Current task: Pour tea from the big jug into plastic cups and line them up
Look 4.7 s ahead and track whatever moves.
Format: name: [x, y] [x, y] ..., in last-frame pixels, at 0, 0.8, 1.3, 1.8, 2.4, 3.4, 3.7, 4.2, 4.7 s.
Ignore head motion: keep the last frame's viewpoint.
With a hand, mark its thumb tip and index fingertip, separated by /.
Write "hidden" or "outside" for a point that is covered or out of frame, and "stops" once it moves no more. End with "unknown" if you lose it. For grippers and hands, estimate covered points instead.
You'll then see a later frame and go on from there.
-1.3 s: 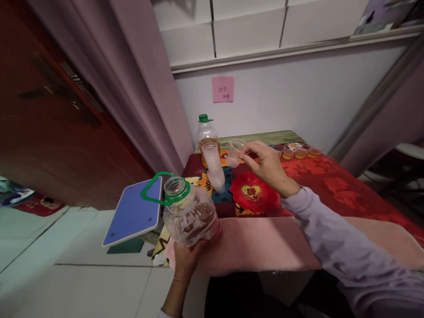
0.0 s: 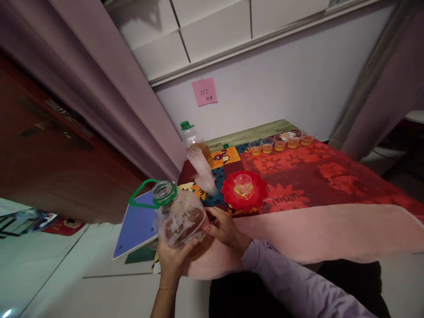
big clear jug with green handle: [182, 221] [200, 216] [202, 210] [203, 209] stops
left hand: [194, 234]/[174, 219] [204, 228]/[185, 202] [209, 221]/[189, 194] [210, 218]/[194, 191] [210, 216]/[194, 190] [210, 213]/[195, 188] [209, 214]/[195, 188] [209, 213]/[195, 188] [210, 214]/[195, 192]
right hand: [200, 229]/[199, 212] [207, 229]/[199, 219] [208, 223]/[202, 213] [211, 219]/[204, 213] [212, 217]/[205, 213] stops

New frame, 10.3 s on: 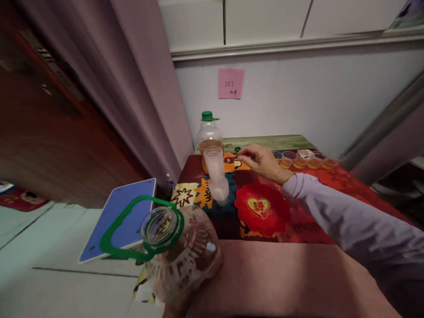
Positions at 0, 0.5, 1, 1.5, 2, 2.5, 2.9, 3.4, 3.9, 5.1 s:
big clear jug with green handle: hidden [187, 238] [188, 233] [188, 233] [185, 235] [200, 230] [214, 226] [223, 254] [227, 250] [231, 248]
clear plastic cup: hidden hidden [226, 184] [244, 171] [262, 198] [266, 202] stops
right hand: [239, 158]/[237, 157] [222, 190]/[223, 193] [224, 189]/[224, 190] [252, 179]/[250, 181] [271, 204]/[268, 204] [278, 210]/[274, 196] [252, 277]/[239, 222] [264, 299]/[236, 246] [267, 279]/[241, 242] [271, 266]/[249, 246]

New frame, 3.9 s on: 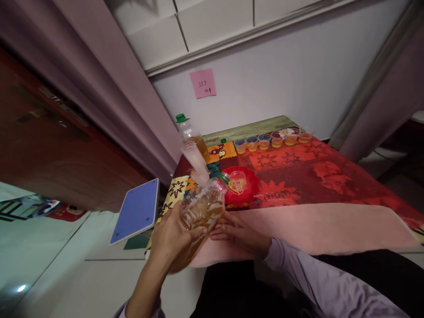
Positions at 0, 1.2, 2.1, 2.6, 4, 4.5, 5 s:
left hand: [199, 226]/[185, 202] [203, 218]/[189, 195] [206, 216]/[191, 191] stops
right hand: [219, 229]/[209, 212] [224, 222]/[213, 212] stops

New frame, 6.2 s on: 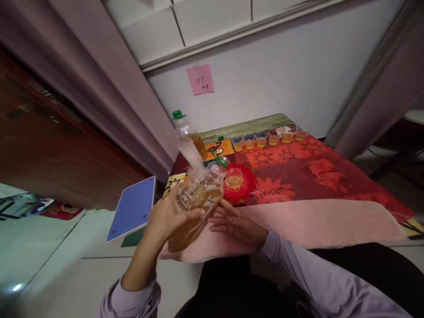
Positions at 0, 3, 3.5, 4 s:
big clear jug with green handle: [195, 205] hidden hidden [176, 212]
clear plastic cup: [234, 179] [307, 137] [305, 138] [303, 141]
right hand: [224, 219]/[214, 199] [301, 138]/[317, 134] [297, 136]/[318, 132] [227, 156]/[229, 150]

